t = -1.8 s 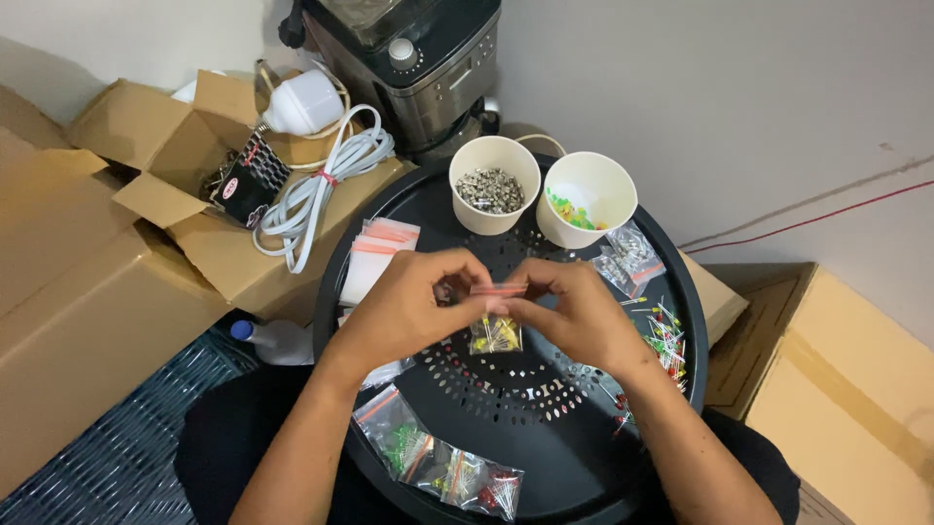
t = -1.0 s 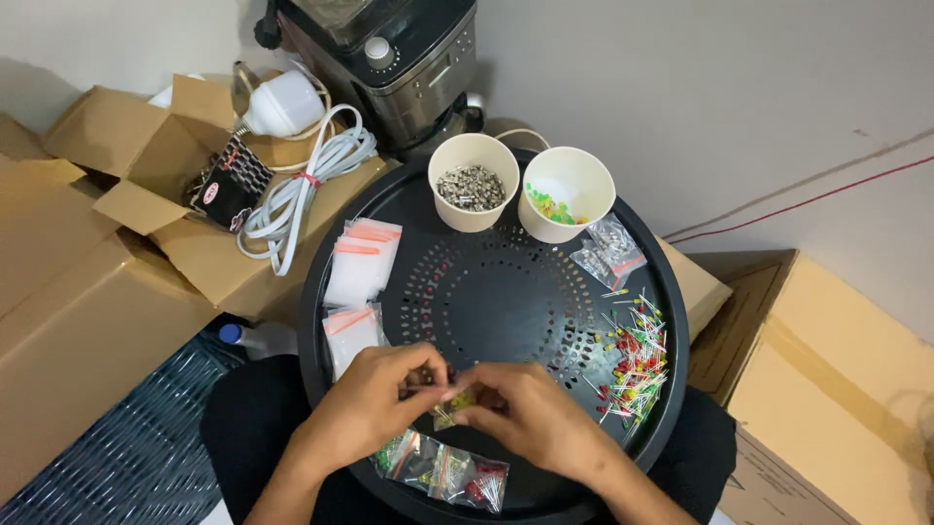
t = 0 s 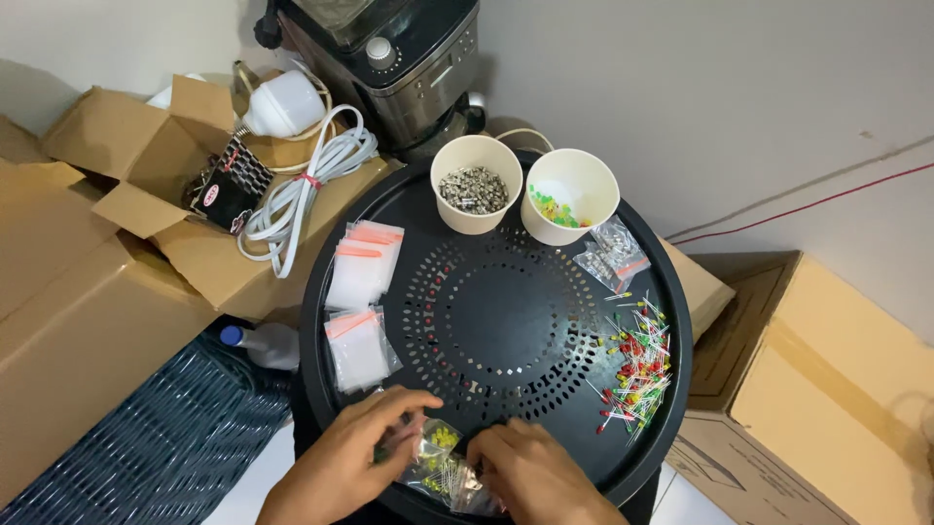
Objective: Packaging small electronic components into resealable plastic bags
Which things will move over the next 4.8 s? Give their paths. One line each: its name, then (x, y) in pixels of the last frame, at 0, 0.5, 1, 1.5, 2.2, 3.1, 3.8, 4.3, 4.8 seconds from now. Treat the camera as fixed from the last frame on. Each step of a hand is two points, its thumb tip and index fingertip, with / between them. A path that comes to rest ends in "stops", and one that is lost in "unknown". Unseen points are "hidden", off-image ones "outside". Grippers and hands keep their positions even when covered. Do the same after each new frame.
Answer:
zip bag of yellow LEDs: (430, 442) (447, 467) (446, 475) (454, 484) (457, 475) stops
clear zip bag with red seal: (363, 260) (363, 260) (363, 260) (363, 260) (363, 260) (363, 263) (491, 281) (470, 242) (471, 230)
left hand: (417, 442)/(442, 406) (432, 447)/(438, 443) (434, 457)/(440, 432) (428, 461)/(436, 451) (445, 415)/(455, 393) (338, 259)/(355, 248) (479, 282)/(470, 281) (485, 283)/(466, 283) (482, 280)/(474, 283)
right hand: (502, 479)/(472, 465) (498, 472)/(472, 456) (486, 472)/(465, 447) (468, 491)/(458, 458) (482, 448)/(481, 424) (549, 380)/(548, 358) (490, 327)/(493, 288) (488, 269)/(479, 276) (485, 275)/(483, 274)

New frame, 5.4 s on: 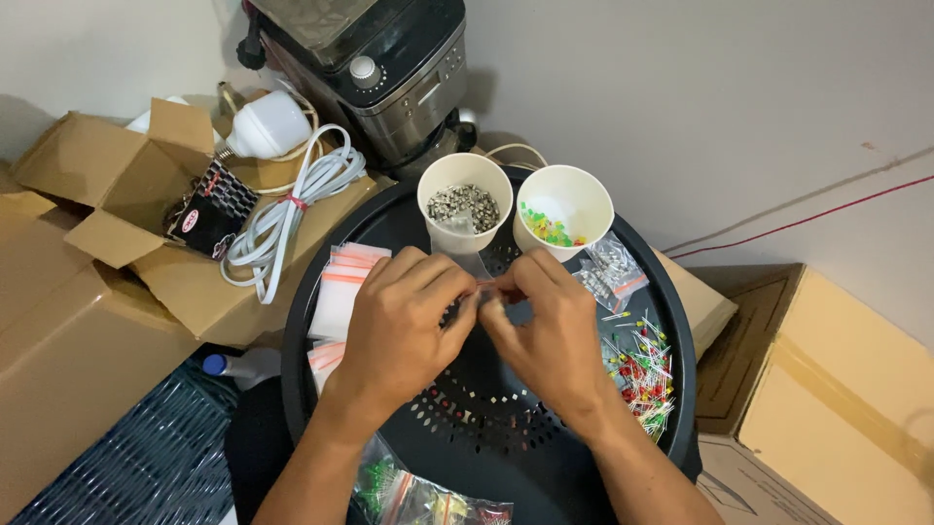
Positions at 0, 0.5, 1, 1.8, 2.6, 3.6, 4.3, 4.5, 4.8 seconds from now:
clear zip bag with red seal: (471, 262) (476, 261) (477, 273) (490, 286) (478, 309) (463, 318) (433, 259) (436, 262) (421, 257)
left hand: (472, 284)/(473, 295) (481, 285)/(479, 288) (464, 275)/(460, 287) (495, 295)/(501, 259) (500, 327)/(494, 303) (480, 325)/(484, 290) (457, 268)/(437, 233) (457, 271)/(440, 235) (448, 267)/(428, 231)
right hand: (490, 290)/(497, 297) (481, 279)/(480, 279) (490, 283)/(494, 283) (498, 285)/(494, 264) (457, 352)/(451, 268) (466, 334)/(458, 270) (453, 283)/(452, 285) (451, 285)/(450, 290) (442, 284)/(445, 280)

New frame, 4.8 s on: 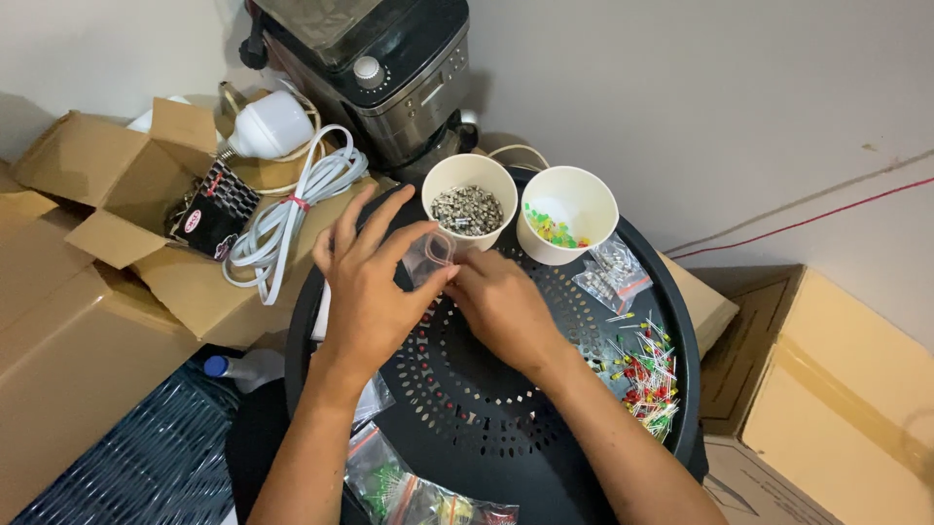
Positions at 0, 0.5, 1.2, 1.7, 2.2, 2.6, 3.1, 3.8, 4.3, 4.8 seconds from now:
clear zip bag with red seal: (429, 257) (457, 277) (439, 258) (436, 250) (458, 282) (460, 275) (438, 279) (443, 269) (439, 260) (434, 260)
red LED: hidden hidden hidden (456, 280) (479, 274) hidden hidden hidden hidden hidden
left hand: (454, 266)/(434, 230) (477, 308)/(467, 261) (462, 272)/(444, 232) (458, 261)/(437, 225) (476, 309)/(473, 265) (479, 303)/(471, 256) (452, 256)/(440, 237) (461, 271)/(450, 232) (461, 271)/(446, 228) (451, 256)/(440, 219)
right hand: (447, 284)/(450, 279) (485, 266)/(485, 258) (440, 309)/(439, 300) (460, 286)/(462, 279) (483, 275)/(485, 268) (504, 258)/(495, 248) (445, 325)/(447, 317) (427, 322)/(427, 310) (429, 318)/(428, 304) (458, 284)/(454, 277)

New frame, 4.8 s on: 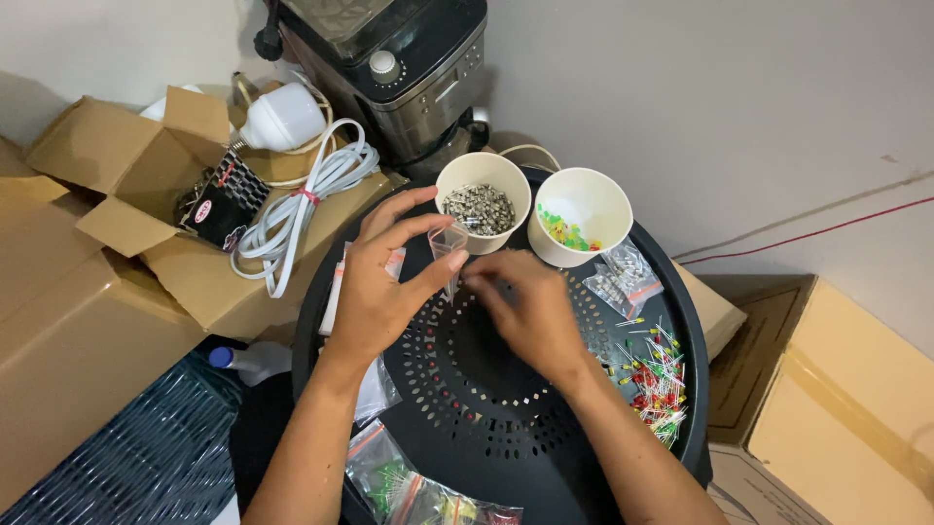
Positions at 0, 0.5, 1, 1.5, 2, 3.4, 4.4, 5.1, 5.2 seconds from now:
clear zip bag with red seal: (448, 258) (473, 281) (473, 288) (457, 276) (460, 289) (465, 279) (444, 249) stops
red LED: (464, 277) (495, 268) (482, 285) hidden hidden hidden hidden hidden hidden
left hand: (465, 255)/(454, 217) (485, 309)/(489, 263) (489, 315)/(490, 268) (468, 266)/(460, 241) (459, 287)/(472, 245) (484, 306)/(486, 259) (460, 252)/(447, 221) stops
right hand: (469, 283)/(466, 276) (496, 272)/(502, 260) (487, 282)/(484, 272) (499, 267)/(495, 259) (445, 334)/(434, 323) (491, 278)/(485, 265) (466, 306)/(466, 299) (488, 286)/(486, 272) (464, 322)/(458, 317)

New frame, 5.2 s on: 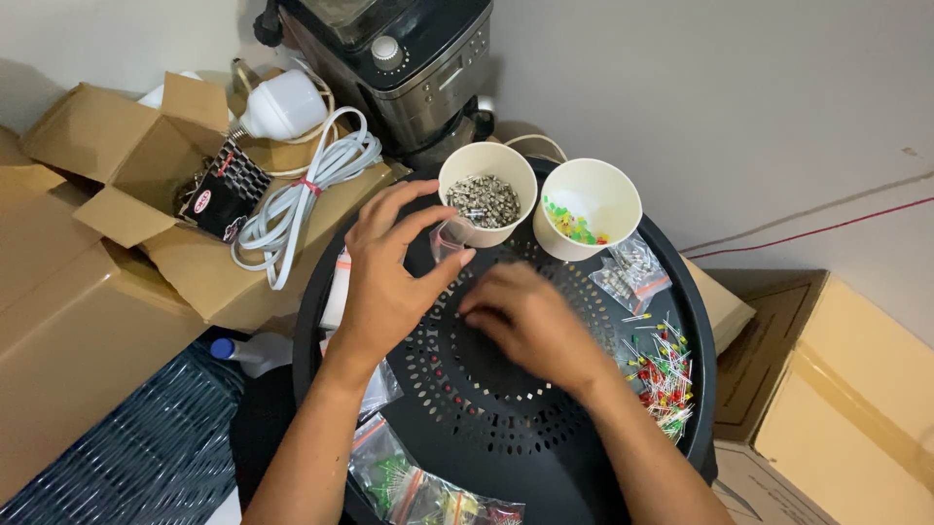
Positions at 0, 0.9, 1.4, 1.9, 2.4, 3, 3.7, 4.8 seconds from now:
clear zip bag with red seal: (450, 244) (468, 270) (475, 272) (460, 249) (456, 251) (481, 281) (467, 260) (462, 253)
red LED: hidden (455, 387) (455, 387) (441, 377) (469, 319) (495, 282) hidden hidden
left hand: (468, 251)/(456, 215) (485, 291)/(481, 250) (491, 298)/(487, 251) (478, 261)/(465, 225) (475, 261)/(465, 225) (497, 309)/(495, 264) (484, 272)/(474, 239) (480, 267)/(468, 232)
right hand: (467, 318)/(461, 313) (521, 259)/(526, 248) (500, 270)/(501, 247) (438, 376)/(432, 370) (480, 318)/(475, 310) (496, 283)/(495, 262) (446, 385)/(442, 383) (472, 361)/(469, 354)

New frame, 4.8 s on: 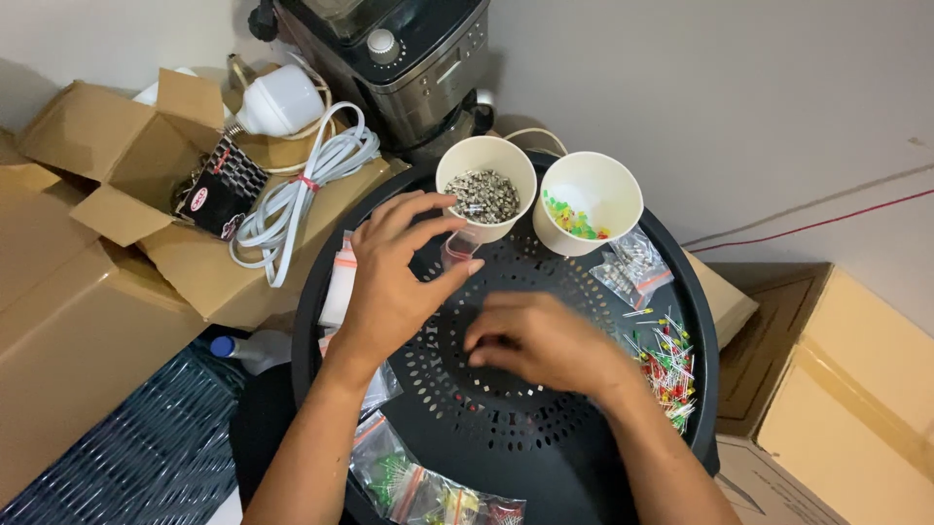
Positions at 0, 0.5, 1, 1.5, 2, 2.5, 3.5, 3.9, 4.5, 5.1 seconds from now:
clear zip bag with red seal: (460, 249) (464, 253) (481, 281) (461, 252) (462, 252) (481, 275) (495, 303) (494, 305) (498, 295) (503, 294)
red LED: (460, 398) (457, 395) (505, 276) hidden hidden hidden hidden hidden hidden hidden
red LED: (477, 407) (477, 407) (477, 407) (477, 407) (472, 406) (506, 275) hidden hidden hidden hidden
left hand: (478, 263)/(466, 228) (481, 264)/(470, 231) (494, 306)/(495, 263) (481, 264)/(468, 229) (481, 261)/(468, 228) (490, 301)/(493, 255) (478, 289)/(514, 246) (475, 292)/(510, 222) (488, 287)/(499, 278) (490, 289)/(481, 291)
right hand: (471, 358)/(468, 351) (454, 392)/(458, 384) (507, 279)/(508, 270) (482, 368)/(479, 362) (468, 410)/(470, 403) (509, 284)/(516, 269) (502, 300)/(499, 272) (508, 289)/(509, 276) (515, 291)/(511, 278) (496, 296)/(496, 287)

